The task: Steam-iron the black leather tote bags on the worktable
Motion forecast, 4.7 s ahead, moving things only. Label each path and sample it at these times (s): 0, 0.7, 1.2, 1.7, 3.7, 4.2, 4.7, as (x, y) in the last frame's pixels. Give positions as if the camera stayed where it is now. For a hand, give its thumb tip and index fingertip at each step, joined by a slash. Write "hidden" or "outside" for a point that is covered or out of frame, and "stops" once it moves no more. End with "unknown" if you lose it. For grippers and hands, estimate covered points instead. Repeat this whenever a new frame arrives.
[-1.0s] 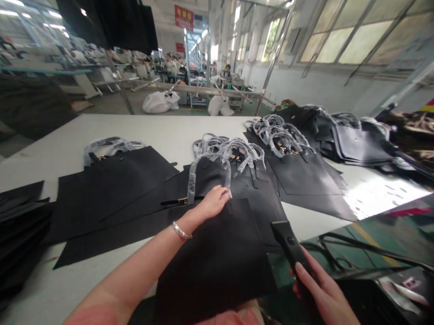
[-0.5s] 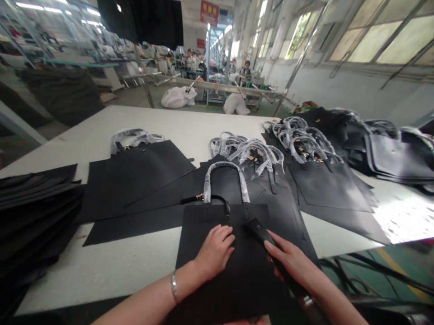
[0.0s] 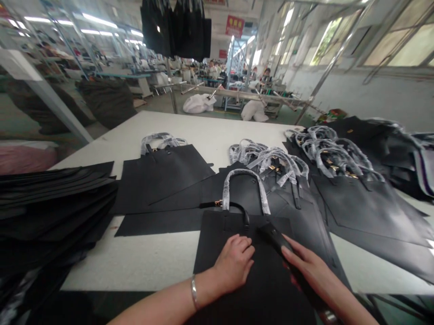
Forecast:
black handheld nozzle tool with hose: (283, 250) (260, 240) (244, 250) (218, 225) hidden hidden (309, 260)
black leather tote panel with wrapped handle: (244, 266) (243, 266) (241, 264) (239, 263) (170, 176) stops
black leather tote panel with wrapped handle: (298, 221) (298, 221) (298, 221) (298, 221) (298, 221) (277, 220) (289, 235)
left hand: (252, 264)/(256, 254) (251, 265)/(253, 263) (251, 282)/(254, 279) (249, 282)/(249, 281) (193, 179)/(188, 170) (237, 180)/(224, 172) (234, 204)/(234, 191)
right hand: (283, 247)/(281, 237) (256, 233)/(253, 224) (242, 251)/(238, 239) (209, 217)/(209, 211) unknown

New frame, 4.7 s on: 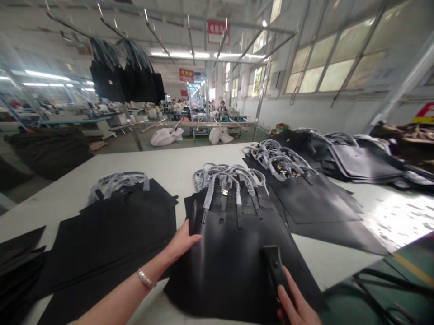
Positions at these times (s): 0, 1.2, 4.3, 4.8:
black handheld nozzle tool with hose: (275, 274) (277, 248) hidden hidden
black leather tote panel with wrapped handle: (234, 257) (209, 290) hidden hidden
left hand: (197, 236)/(197, 221) (233, 311)/(234, 272) unknown
right hand: (281, 288)/(283, 271) (271, 237)/(271, 238) unknown

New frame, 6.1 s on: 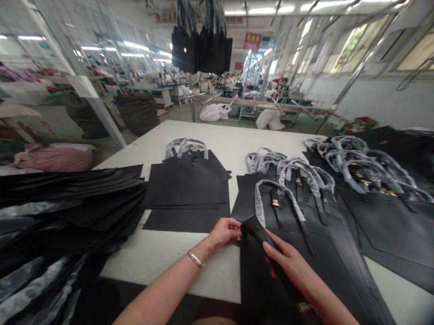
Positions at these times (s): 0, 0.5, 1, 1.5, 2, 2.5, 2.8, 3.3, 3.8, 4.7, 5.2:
black handheld nozzle tool with hose: (263, 239) (266, 246) (263, 239) (295, 242) (303, 250) (306, 264) (309, 271) (330, 285) (310, 279) outside outside
black leather tote panel with wrapped handle: (286, 273) (287, 277) (286, 281) (279, 271) (276, 274) (289, 295) (284, 289) (283, 297) (280, 294) (269, 270) (272, 288)
left hand: (246, 236)/(246, 234) (247, 237)/(247, 233) (246, 239)/(245, 235) (273, 214)/(280, 208) (268, 205)/(266, 207) (278, 238)/(273, 236) (277, 245)/(278, 246) (290, 266)/(283, 267) (287, 276)/(290, 271) (257, 213)/(254, 202) (300, 227)/(296, 218)
right hand: (265, 245)/(262, 232) (266, 244)/(262, 234) (266, 240)/(263, 229) (302, 255)/(300, 244) (308, 261)/(306, 248) (317, 273)/(301, 254) (323, 281)/(303, 260) (348, 302)/(328, 280) (326, 297)/(311, 277) outside outside

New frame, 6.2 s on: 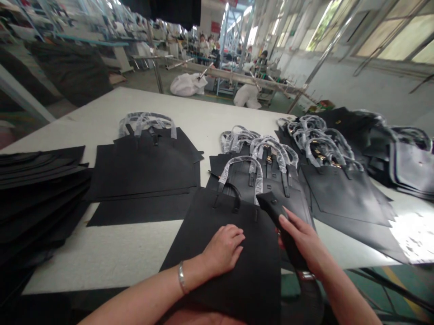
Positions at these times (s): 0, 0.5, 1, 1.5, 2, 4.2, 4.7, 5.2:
black handheld nozzle tool with hose: (279, 217) (266, 228) (250, 217) (251, 201) (217, 220) hidden hidden hidden
black leather tote panel with wrapped handle: (227, 248) (229, 251) (232, 249) (234, 248) (235, 244) (176, 181) (158, 159) (149, 151)
left hand: (241, 249)/(247, 241) (242, 247)/(249, 240) (245, 250)/(250, 239) (245, 250)/(249, 245) (249, 255)/(254, 236) (183, 201)/(178, 182) (166, 166)/(158, 155) (242, 216)/(251, 205)
right hand: (275, 217)/(273, 208) (267, 225)/(265, 216) (250, 216)/(247, 210) (246, 203)/(247, 194) (212, 216)/(210, 209) unknown

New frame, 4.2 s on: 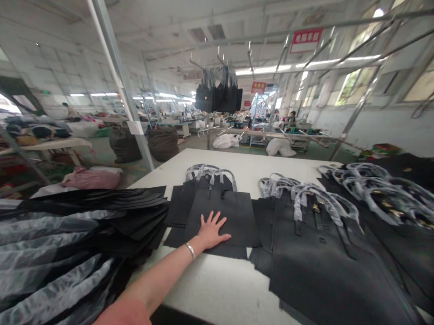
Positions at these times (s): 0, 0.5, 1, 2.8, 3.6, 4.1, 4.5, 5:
black handheld nozzle tool with hose: hidden hidden hidden outside outside outside outside (421, 271)
black leather tote panel with wrapped handle: (220, 219) (207, 198) (208, 188) stops
black leather tote panel with wrapped handle: (325, 275) (325, 275) (325, 275) (325, 275) (325, 275) (325, 275) (325, 275) (349, 291)
left hand: (231, 237)/(227, 219) (218, 203)/(212, 195) (295, 268)/(303, 257) outside outside outside (384, 286)/(386, 269) (393, 304)/(390, 281)

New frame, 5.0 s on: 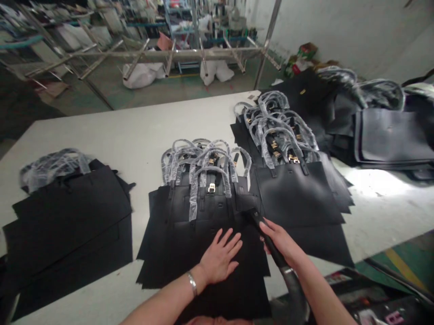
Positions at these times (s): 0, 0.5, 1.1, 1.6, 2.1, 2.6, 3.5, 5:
black handheld nozzle tool with hose: (262, 229) (261, 232) (235, 239) (207, 241) (195, 251) (187, 251) (174, 252) (219, 225)
black leather tote panel with wrapped handle: (218, 262) (221, 261) (221, 268) (226, 259) (227, 263) (217, 265) (225, 265) (206, 258)
left hand: (239, 264)/(244, 243) (235, 264)/(236, 251) (232, 269)/(234, 268) (232, 273)/(232, 275) (234, 274)/(230, 276) (195, 273)/(201, 266) (203, 277)/(204, 277) (197, 228)/(205, 223)
right hand: (260, 225)/(258, 219) (258, 234)/(259, 224) (233, 243)/(236, 230) (203, 245)/(209, 229) (188, 249)/(198, 237) unknown

